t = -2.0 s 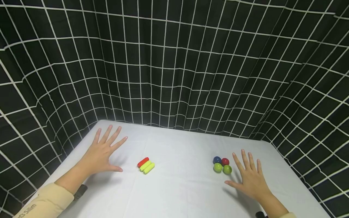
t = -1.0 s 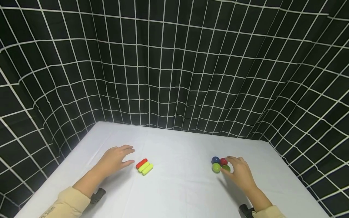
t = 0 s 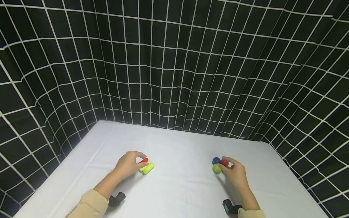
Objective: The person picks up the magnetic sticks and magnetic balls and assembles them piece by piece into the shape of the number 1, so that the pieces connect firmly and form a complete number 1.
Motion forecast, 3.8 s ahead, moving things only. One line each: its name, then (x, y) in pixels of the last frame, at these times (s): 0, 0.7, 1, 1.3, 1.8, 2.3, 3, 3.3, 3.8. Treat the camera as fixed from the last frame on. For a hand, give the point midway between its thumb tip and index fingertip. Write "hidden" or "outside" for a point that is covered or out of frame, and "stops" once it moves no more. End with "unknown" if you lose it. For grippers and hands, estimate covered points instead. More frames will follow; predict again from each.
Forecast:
yellow magnetic stick: (148, 169) (148, 169) (148, 169) (150, 168) (152, 170) (152, 171) (156, 169) (157, 169) (162, 169)
left hand: (150, 161) (154, 165) (154, 167) (153, 169) (155, 172) (156, 173) (160, 170) (161, 171) (166, 170)

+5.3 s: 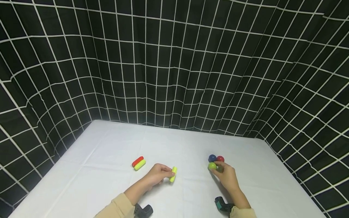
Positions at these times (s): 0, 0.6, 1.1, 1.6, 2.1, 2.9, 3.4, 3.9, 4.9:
green magnetic ball: (212, 167) (211, 167) (211, 166) (210, 166) (210, 167) (208, 167) (205, 166) (201, 164) (193, 163)
right hand: (216, 166) (216, 166) (215, 166) (214, 166) (214, 167) (213, 166) (209, 165) (205, 164) (196, 162)

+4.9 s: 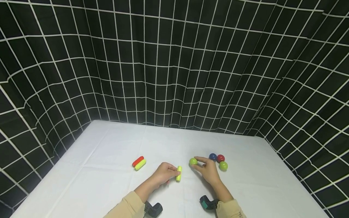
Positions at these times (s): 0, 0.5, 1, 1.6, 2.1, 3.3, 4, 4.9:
green magnetic ball: (193, 162) (190, 162) (187, 162) (184, 161) (182, 161) stops
right hand: (196, 162) (193, 162) (190, 161) (187, 161) (186, 161) (184, 162) (185, 161) (195, 159)

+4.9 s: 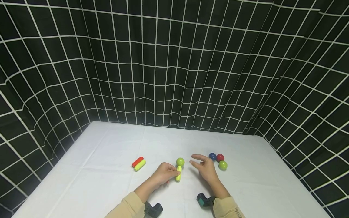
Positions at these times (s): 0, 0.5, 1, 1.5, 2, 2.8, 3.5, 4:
right hand: (194, 159) (201, 160) (208, 161) (214, 163) (220, 163) (228, 163) (227, 165) (226, 166)

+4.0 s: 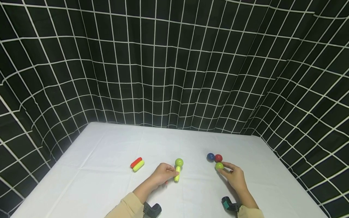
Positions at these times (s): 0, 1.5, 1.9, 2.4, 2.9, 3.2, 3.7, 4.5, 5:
green magnetic ball: (219, 167) (207, 173) (203, 175) (198, 176) (192, 180) (187, 181) (182, 184) (178, 185) (177, 184)
right hand: (224, 166) (211, 172) (207, 174) (201, 176) (195, 180) (190, 182) (186, 184) (181, 186) (180, 185)

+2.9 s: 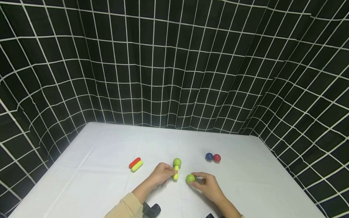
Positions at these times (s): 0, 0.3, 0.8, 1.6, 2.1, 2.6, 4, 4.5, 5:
green magnetic ball: (190, 179) (186, 181) (181, 183) (177, 184) stops
left hand: (180, 173) (180, 173) (180, 173) (180, 173) (179, 174) (180, 173) (162, 166) (147, 162) (143, 165)
right hand: (194, 179) (189, 182) (185, 184) (180, 186) stops

